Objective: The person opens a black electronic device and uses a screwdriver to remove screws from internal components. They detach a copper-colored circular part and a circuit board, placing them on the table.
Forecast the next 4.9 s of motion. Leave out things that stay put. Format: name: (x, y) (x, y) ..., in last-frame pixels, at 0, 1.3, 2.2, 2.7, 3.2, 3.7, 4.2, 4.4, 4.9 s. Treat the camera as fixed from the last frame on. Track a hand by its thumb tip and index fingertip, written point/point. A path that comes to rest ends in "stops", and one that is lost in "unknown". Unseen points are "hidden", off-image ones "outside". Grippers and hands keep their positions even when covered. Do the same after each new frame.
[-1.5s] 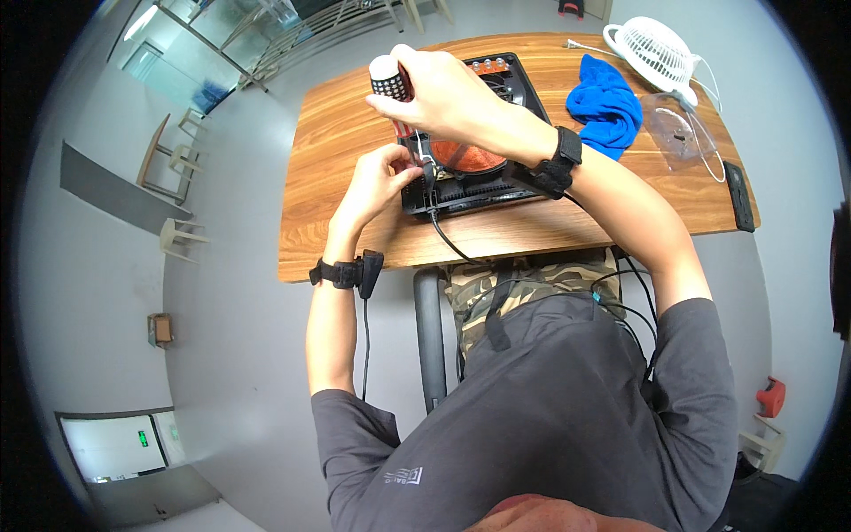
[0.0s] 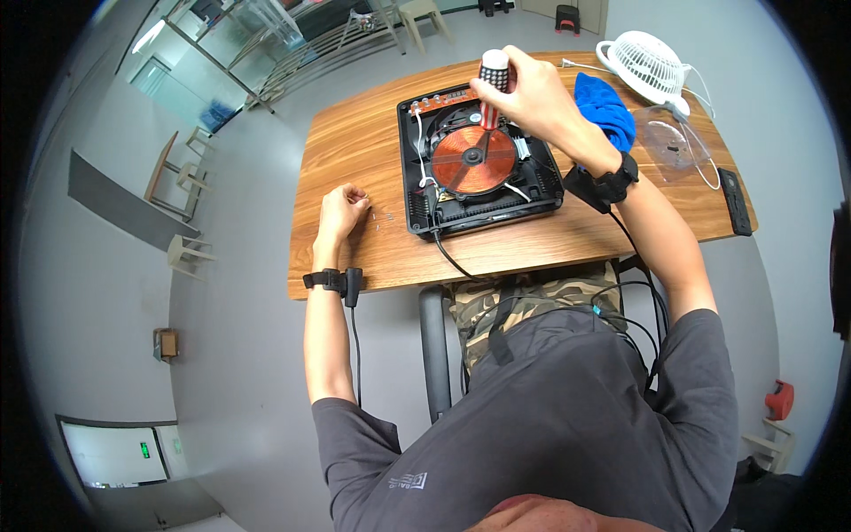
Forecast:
red screwdriver with black-and-white grip: (491, 106) (541, 144) (539, 162) (537, 166) (543, 137) (545, 146) (482, 105) (471, 128) (470, 142)
round copper induction coil: (473, 158) (472, 158) (474, 159) (477, 156) (482, 132) (485, 138) (493, 144) stops
left hand: (364, 201)/(360, 195) (436, 167)/(427, 156) (437, 167)/(427, 156) (436, 168)/(428, 158) (441, 148)/(433, 140) (440, 147)/(443, 143) (424, 178)/(424, 168) (433, 180)/(433, 171) (438, 180)/(436, 172)
right hand: (475, 85)/(498, 75) (510, 137)/(524, 129) (511, 145)/(530, 148) (506, 148)/(525, 151) (513, 120)/(531, 127) (519, 128)/(538, 133) (449, 83)/(470, 92) (436, 110)/(456, 107) (436, 126)/(453, 114)

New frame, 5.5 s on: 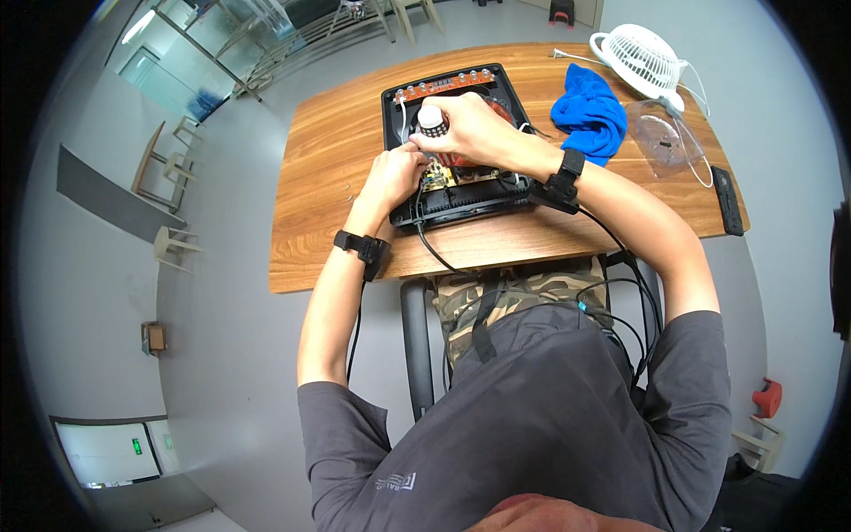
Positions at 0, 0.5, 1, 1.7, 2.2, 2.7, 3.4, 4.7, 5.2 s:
red screwdriver with black-and-white grip: (439, 144) (427, 143) (427, 138) (426, 134) (401, 131) (401, 134) (399, 132) (408, 122) (396, 129)
left hand: (424, 168)/(427, 161) (424, 169)/(424, 163) (424, 167)/(425, 159) (404, 157)/(406, 147) (409, 142)/(403, 138) (407, 144)/(403, 139) (407, 145)/(400, 143) (415, 129)/(407, 119) (411, 132)/(400, 128)
right hand: (414, 144)/(424, 122) (412, 142)/(422, 127) (408, 140)/(420, 123) (397, 123)/(411, 109) (377, 123)/(392, 110) (377, 125)/(392, 113) (370, 124)/(394, 97) (384, 108)/(407, 87) (371, 113)/(390, 93)

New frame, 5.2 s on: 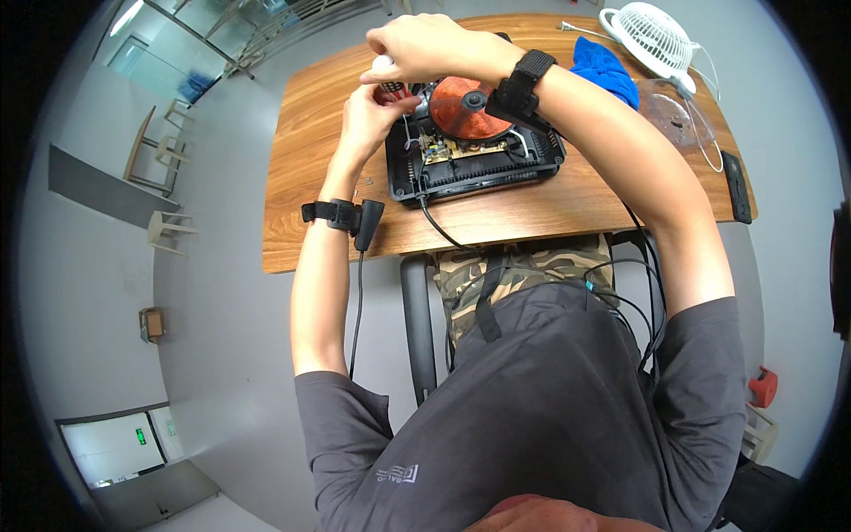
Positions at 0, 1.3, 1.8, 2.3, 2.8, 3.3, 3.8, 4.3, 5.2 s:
red screwdriver with black-and-white grip: (398, 96) (402, 98) (401, 94) (403, 98) (397, 101) (384, 86) (379, 93) (381, 82) (396, 115)
left hand: (414, 100)/(402, 96) (422, 106)/(409, 93) (419, 104)/(404, 92) (419, 107)/(403, 107) (420, 109)/(399, 105) (390, 133)/(386, 119) (395, 137)/(388, 131) (363, 159)/(361, 155) (379, 130)/(379, 121)
right hand: (371, 79)/(392, 58) (383, 89)/(394, 68) (380, 84)/(389, 58) (376, 90)/(404, 67) (372, 95)/(399, 76) (352, 75)/(381, 57) (342, 79)/(375, 62) (346, 66)/(378, 52) (365, 100)/(391, 83)

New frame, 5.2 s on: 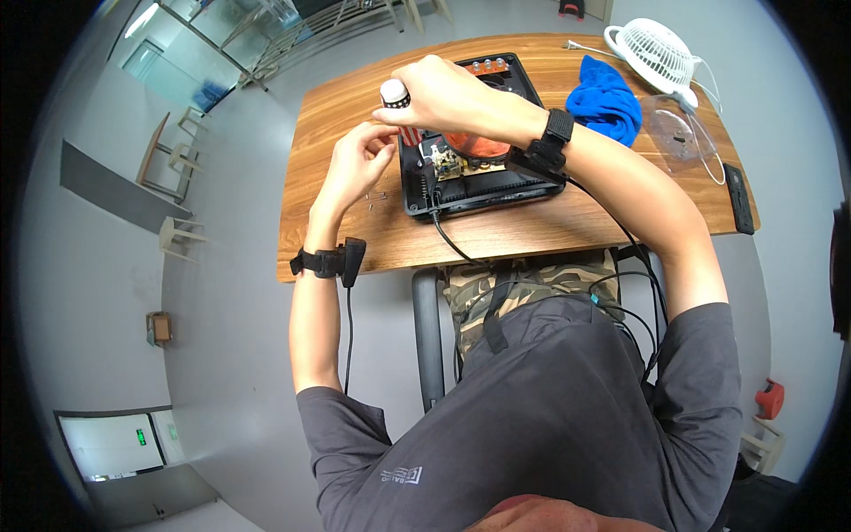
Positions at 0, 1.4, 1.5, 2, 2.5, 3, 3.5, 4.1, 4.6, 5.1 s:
left hand: (392, 147)/(392, 138) (417, 157)/(414, 153) (419, 158)/(413, 153) (430, 154)/(414, 147) (427, 149)/(421, 142) stops
right hand: (380, 118)/(404, 102) (391, 138)/(416, 123) (392, 139)/(413, 124) (393, 128)/(418, 114) (400, 125)/(408, 111) (398, 127)/(408, 109) (397, 132)/(412, 120) (392, 134)/(399, 105) (390, 136)/(405, 122) (396, 137)/(405, 119)

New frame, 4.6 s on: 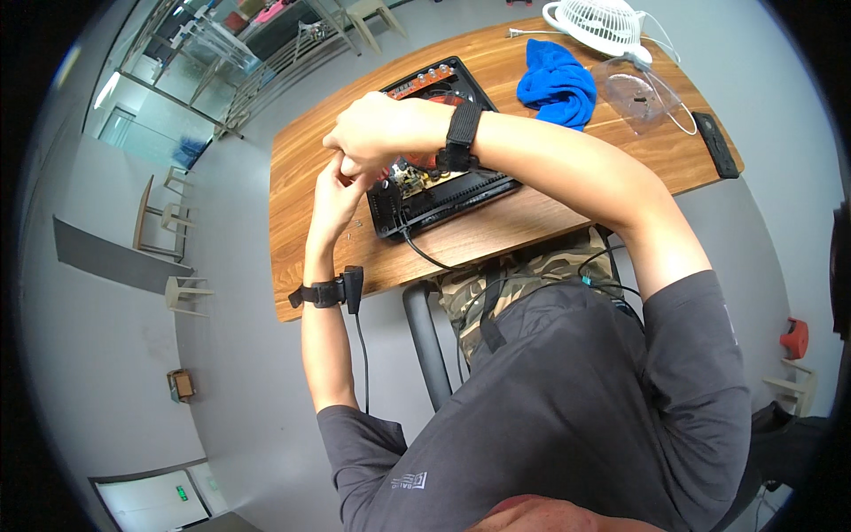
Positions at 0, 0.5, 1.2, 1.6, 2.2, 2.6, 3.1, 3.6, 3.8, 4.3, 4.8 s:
red screwdriver with black-and-white grip: (370, 173) (371, 170) (371, 167) (369, 169) (365, 166) (364, 165) (362, 169) (358, 170) (360, 173) (350, 156) (340, 150)
left hand: (374, 167)/(373, 160) (380, 167)/(375, 163) (385, 169)/(382, 164) (385, 172)/(376, 161) (386, 172)/(376, 165) (384, 169)/(374, 163) (383, 170)/(376, 168) (380, 171)/(371, 169) (385, 175)/(376, 172) (374, 186)/(365, 173) (371, 195)/(366, 194)
right hand: (346, 168)/(358, 151) (351, 168)/(357, 148) (349, 167)/(355, 144) (354, 173)/(340, 145) (351, 168)/(351, 135) (350, 162)/(356, 134) (351, 167)/(356, 140) (346, 170)/(359, 141) (349, 168)/(365, 147) (329, 153)/(345, 132) (312, 144)/(338, 124)

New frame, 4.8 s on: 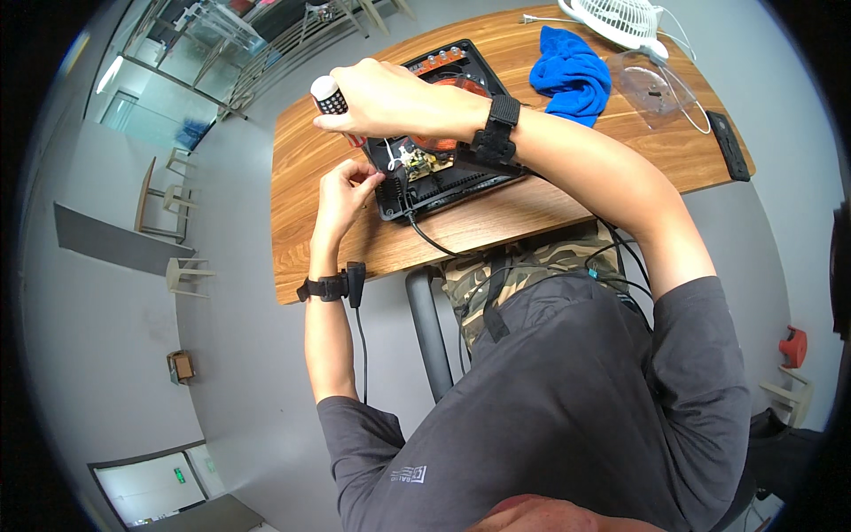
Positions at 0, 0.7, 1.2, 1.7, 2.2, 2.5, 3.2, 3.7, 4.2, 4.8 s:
red screwdriver with black-and-white grip: (350, 130) (496, 60) (523, 92) (492, 89) stops
round copper induction coil: (452, 109) (452, 109) (452, 109) (452, 109) (448, 115) (449, 114) (471, 103) (471, 108) (467, 100) (467, 100)
left hand: (379, 177)/(373, 176) (351, 197)/(344, 195) (358, 199)/(349, 195) (362, 184)/(350, 182) (417, 132)/(402, 130) (418, 129)/(404, 127) (427, 118)/(427, 113) (399, 165)/(397, 162) stops
right hand: (320, 124)/(347, 103) (494, 44)/(518, 41) (533, 93)/(555, 85) (511, 74)/(543, 68) (474, 94)/(495, 84) (475, 96)/(493, 89) (497, 81)/(511, 77) (492, 87)/(512, 78) (426, 149)/(422, 134) (418, 166)/(420, 149)

